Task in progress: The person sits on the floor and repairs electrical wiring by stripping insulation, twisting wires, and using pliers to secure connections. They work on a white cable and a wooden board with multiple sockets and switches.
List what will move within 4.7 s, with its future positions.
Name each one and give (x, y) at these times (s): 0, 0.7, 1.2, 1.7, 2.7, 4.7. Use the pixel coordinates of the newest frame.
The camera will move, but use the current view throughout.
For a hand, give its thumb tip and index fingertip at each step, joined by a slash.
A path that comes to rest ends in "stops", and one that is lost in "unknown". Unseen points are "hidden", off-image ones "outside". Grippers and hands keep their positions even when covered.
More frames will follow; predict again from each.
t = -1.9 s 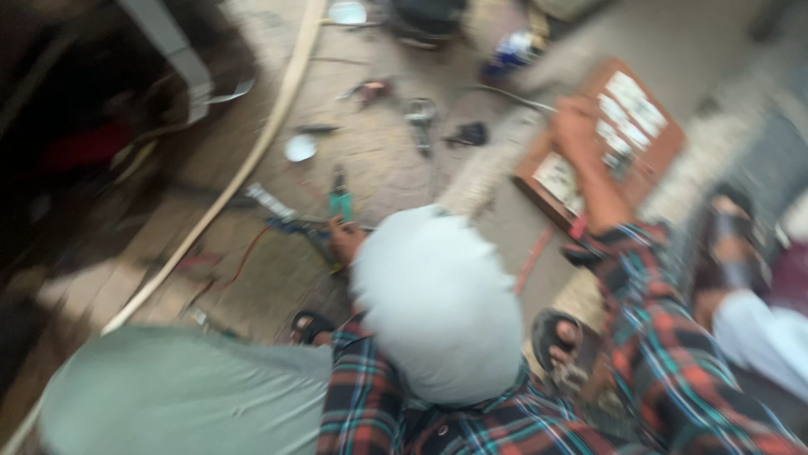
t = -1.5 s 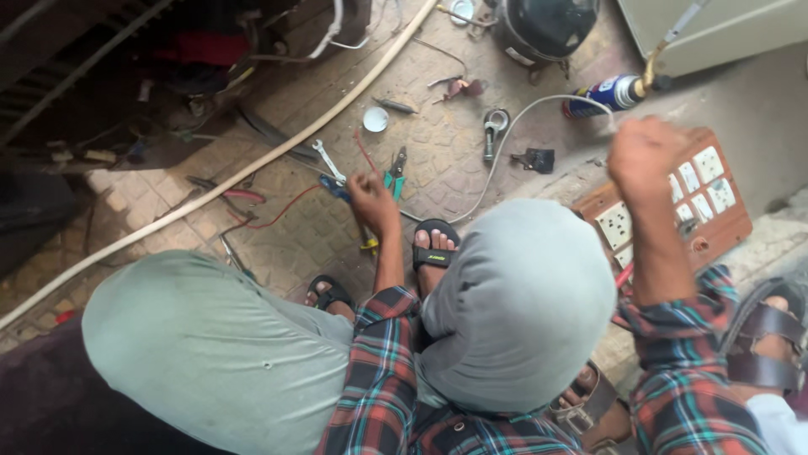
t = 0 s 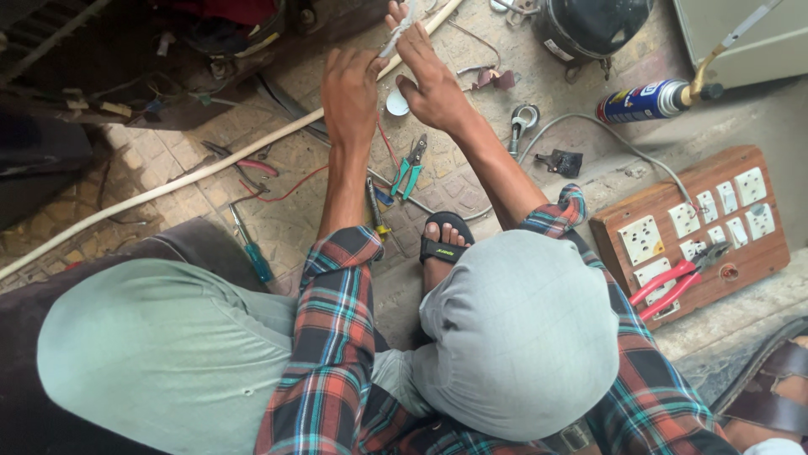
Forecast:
grey-white sleeved cable with copper end: (395, 35) (400, 38) (406, 32) (419, 31) (465, 19) outside
left hand: (382, 61)/(377, 57) (385, 54)/(380, 46) (365, 17)/outside unknown
right hand: (404, 84)/(390, 17) (387, 49)/(403, 45) (391, 43)/(403, 39) (405, 43)/(403, 38) (449, 37)/(443, 27) (452, 8)/outside

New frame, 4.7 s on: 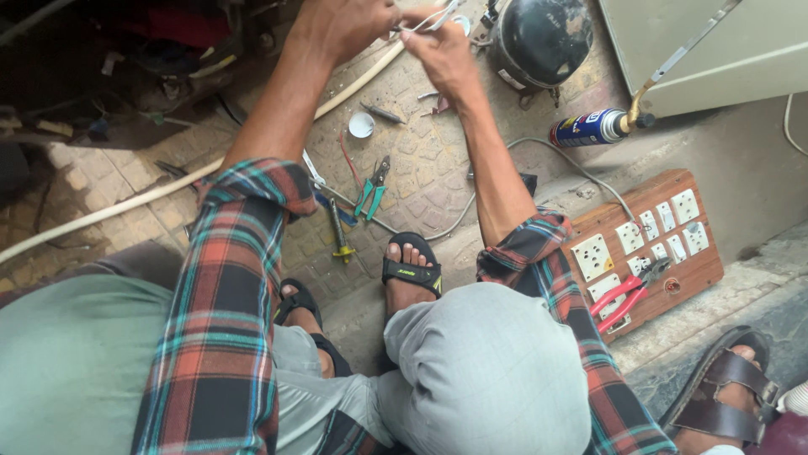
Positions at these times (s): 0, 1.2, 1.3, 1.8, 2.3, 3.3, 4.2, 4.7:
grey-white sleeved cable with copper end: (437, 18) outside outside outside outside outside hidden hidden
left hand: (384, 16)/(385, 16) (403, 29)/(413, 7) (397, 31)/(414, 3) (401, 48)/outside (402, 36)/(404, 1) (397, 17)/(399, 22) (379, 17)/(411, 0) (382, 15)/(406, 16)
right hand: (406, 30)/(401, 15) outside outside outside outside outside outside outside/(450, 4)

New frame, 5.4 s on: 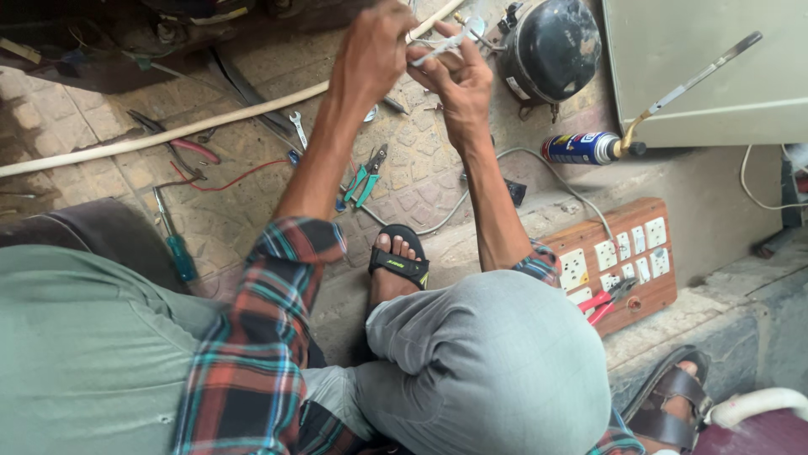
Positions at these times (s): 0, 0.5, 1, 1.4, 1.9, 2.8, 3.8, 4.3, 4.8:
grey-white sleeved cable with copper end: (441, 47) (422, 33) (431, 23) (435, 16) (440, 21) (464, 37) (486, 23) (489, 15) (488, 16)
left hand: (398, 32)/(413, 25) (393, 53)/(400, 9) (408, 39)/(382, 17) (395, 25)/(389, 9) (410, 10)/(390, 7) (440, 24)/outside (464, 13)/(456, 8) outside outside
right hand: (427, 61)/(433, 28) (403, 56)/(403, 35) (417, 31)/(415, 30) (430, 34)/(424, 24) (431, 25)/(431, 2) (441, 18)/(428, 26) (450, 17)/outside (443, 3)/outside (449, 7)/outside

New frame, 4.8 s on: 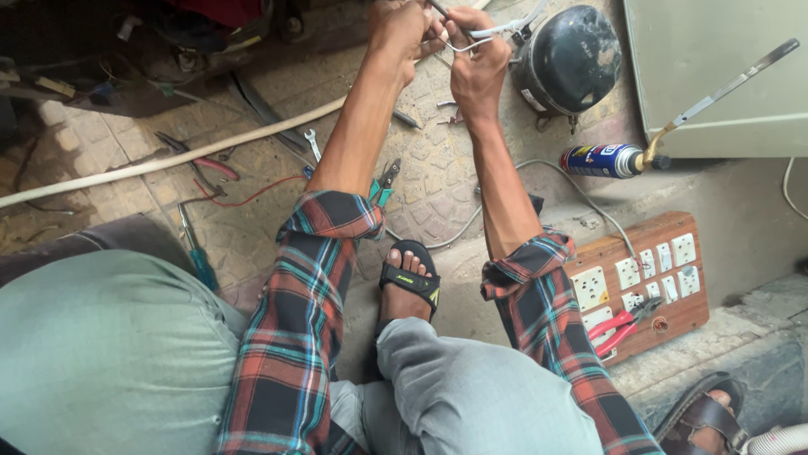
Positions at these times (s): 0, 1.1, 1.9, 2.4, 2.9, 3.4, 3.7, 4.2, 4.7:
grey-white sleeved cable with copper end: (490, 30) (494, 36) (476, 51) (474, 53) (531, 26) (551, 40) (555, 31) (550, 26) outside
left hand: (427, 16)/(432, 11) (426, 28)/(427, 20) (427, 22)/(427, 25) (414, 20)/(411, 6) (505, 33)/(519, 18) (505, 48)/(535, 33) (499, 44)/(531, 26) (516, 14)/(526, 6) (520, 23)/outside
right hand: (450, 24)/(448, 16) (450, 32)/(451, 23) (441, 53)/(444, 46) (442, 63)/(442, 50) (508, 52)/(510, 26) (515, 59)/(523, 60) (519, 52)/(524, 21) (514, 49)/(518, 33) (509, 62)/(516, 54)

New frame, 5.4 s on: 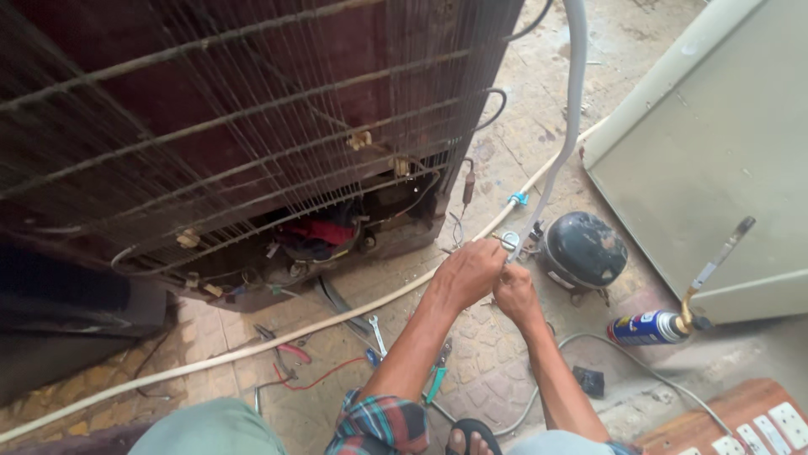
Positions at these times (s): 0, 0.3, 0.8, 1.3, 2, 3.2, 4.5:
grey-white sleeved cable with copper end: (515, 255) (515, 253) (506, 256) (490, 260) (482, 267) (471, 273) (466, 252)
left hand: (501, 266)/(498, 261) (491, 264)/(494, 262) (483, 269)/(488, 261) (467, 275)/(477, 256) (463, 252)/(461, 244) (437, 274)/(426, 265) (439, 247)/(444, 251)
right hand: (497, 272)/(494, 272) (492, 273)/(497, 280) (481, 277)/(481, 284) (467, 277)/(464, 282) (481, 265)/(466, 262) (446, 256)/(448, 260) (450, 259)/(450, 267)

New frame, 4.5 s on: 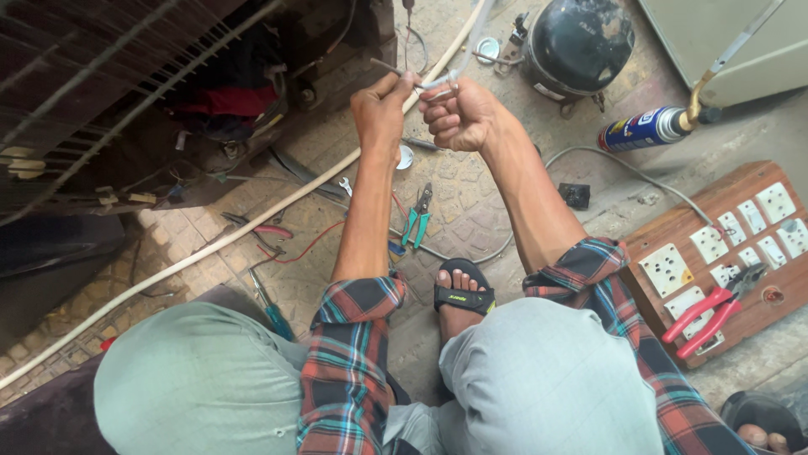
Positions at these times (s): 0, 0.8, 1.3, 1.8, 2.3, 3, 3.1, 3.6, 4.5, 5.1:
grey-white sleeved cable with copper end: (444, 80) (443, 72) (442, 67) (460, 54) (463, 61) (471, 69) (471, 73) (456, 81) (457, 95) (460, 88)
left hand: (407, 77)/(415, 83) (405, 74)/(411, 78) (404, 73)/(410, 72) (403, 73)/(407, 73) (400, 70)/(406, 70) (406, 64)/(412, 64) (420, 80)/(427, 73) (439, 104)/(434, 82) (436, 118)/(443, 99) (434, 102)/(440, 102)
right hand: (426, 92)/(426, 103) (428, 85)/(413, 65) (420, 94)/(413, 84) (431, 75)/(427, 67) (435, 77)/(434, 67) (443, 91)/(437, 80) (444, 89)/(438, 80) (432, 98)/(429, 89) (431, 106)/(426, 97) (437, 124)/(434, 121)

